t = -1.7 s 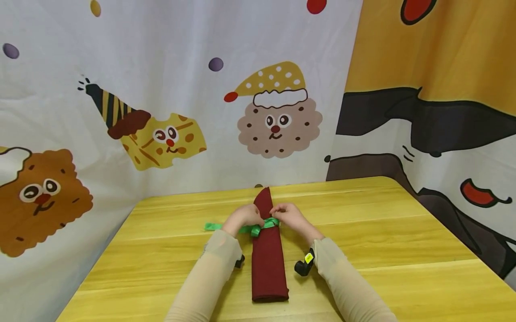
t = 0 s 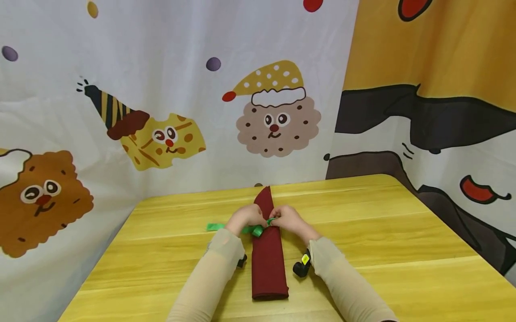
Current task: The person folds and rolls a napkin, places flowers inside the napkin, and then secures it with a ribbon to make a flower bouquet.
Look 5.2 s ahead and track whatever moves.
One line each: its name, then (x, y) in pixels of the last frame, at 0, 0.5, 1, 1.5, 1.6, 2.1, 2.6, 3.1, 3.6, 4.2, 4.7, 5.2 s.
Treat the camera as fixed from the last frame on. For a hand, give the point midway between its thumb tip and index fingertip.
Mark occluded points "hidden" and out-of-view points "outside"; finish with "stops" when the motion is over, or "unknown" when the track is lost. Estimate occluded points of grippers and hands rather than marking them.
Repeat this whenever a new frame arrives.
right hand: (271, 222) (272, 222) (274, 220) (273, 220) (273, 219) (275, 217) (273, 215) (276, 213) (276, 219) (279, 213) (282, 210) (281, 215)

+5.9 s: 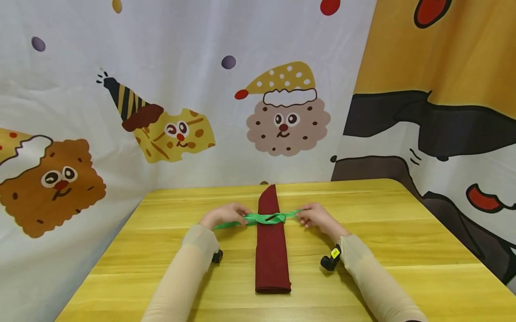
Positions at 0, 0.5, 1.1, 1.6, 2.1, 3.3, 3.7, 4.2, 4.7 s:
left hand: (251, 220) (243, 222) (233, 227) (229, 229) (220, 225) (206, 223) stops
right hand: (297, 216) (305, 217) (315, 224) (320, 226) (326, 217) (328, 213) (330, 213) stops

